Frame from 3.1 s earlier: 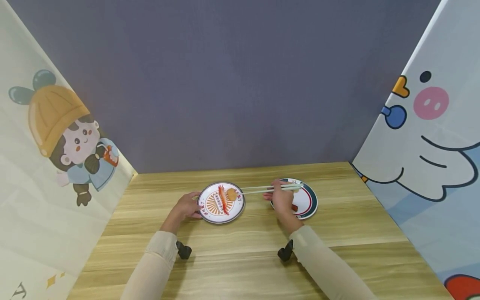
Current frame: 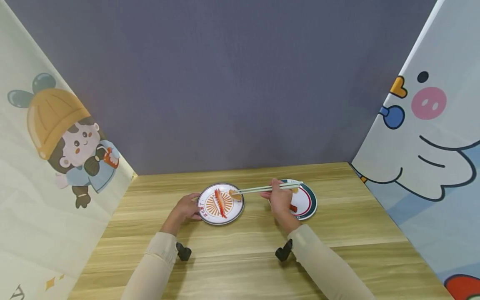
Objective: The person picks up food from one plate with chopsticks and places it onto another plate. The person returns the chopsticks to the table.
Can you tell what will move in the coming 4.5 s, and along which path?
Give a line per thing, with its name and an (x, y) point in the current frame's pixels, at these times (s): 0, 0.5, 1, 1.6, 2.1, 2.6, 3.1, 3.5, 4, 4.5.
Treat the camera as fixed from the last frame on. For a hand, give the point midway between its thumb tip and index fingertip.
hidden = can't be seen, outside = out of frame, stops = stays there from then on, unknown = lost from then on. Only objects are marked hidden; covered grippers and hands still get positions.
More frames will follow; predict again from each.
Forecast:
pair of pale green chopsticks: (271, 187) (279, 187) (291, 186) (306, 188) (321, 193) (332, 198) (331, 198) (319, 197) (307, 194) (294, 196)
golden chicken nugget: (235, 195) (244, 193) (255, 189) (269, 188) (281, 190) (290, 196) (305, 204) stops
right hand: (275, 182) (286, 181) (299, 181) (316, 182) (331, 187) (341, 193) (340, 193) (327, 191) (313, 189) (297, 188)

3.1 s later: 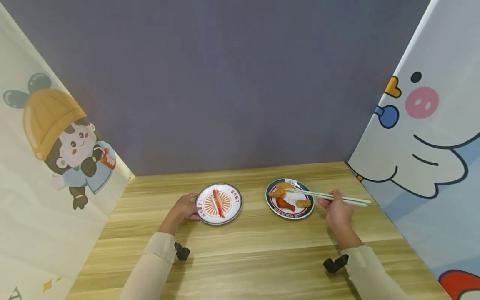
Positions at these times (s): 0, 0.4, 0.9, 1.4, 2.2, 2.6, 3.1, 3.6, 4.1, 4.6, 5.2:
pair of pale green chopsticks: (329, 197) (316, 196) (305, 193) (291, 195) (267, 195) (259, 196) (253, 198) (250, 198) (251, 199) (256, 198) (266, 195)
red and white crab leg: (217, 203) (217, 203) (217, 203) (217, 203) (217, 203) (217, 203) (217, 203) (218, 202) (218, 202) (219, 199) (227, 195)
right hand: (337, 191) (324, 190) (310, 188) (295, 187) (270, 187) (262, 187) (256, 190) (254, 193) (257, 192) (263, 192) (274, 189)

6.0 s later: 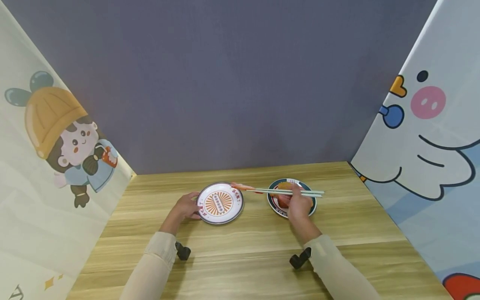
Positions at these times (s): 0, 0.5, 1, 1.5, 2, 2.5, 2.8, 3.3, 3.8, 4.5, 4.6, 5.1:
pair of pale green chopsticks: (287, 193) (297, 191) (310, 194) (326, 197) (337, 199) (346, 200) (350, 201) (353, 198) (344, 197) (321, 199) (314, 200) (287, 213)
red and white crab leg: (246, 187) (256, 185) (268, 186) (282, 188) (291, 191) (298, 194) (301, 196) (303, 200) stops
right hand: (296, 186) (309, 186) (322, 190) (336, 191) (347, 193) (356, 195) (360, 195) (360, 192) (351, 192) (323, 192) (316, 194) (282, 209)

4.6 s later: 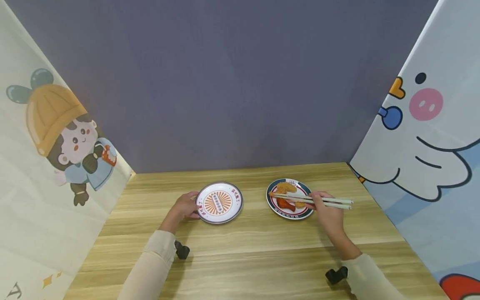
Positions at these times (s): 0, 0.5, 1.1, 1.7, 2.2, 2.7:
pair of pale green chopsticks: (313, 200) (286, 212) (266, 228) (263, 239) (262, 239) hidden
right hand: (315, 194) (281, 209) (260, 233) (261, 244) (261, 245) unknown

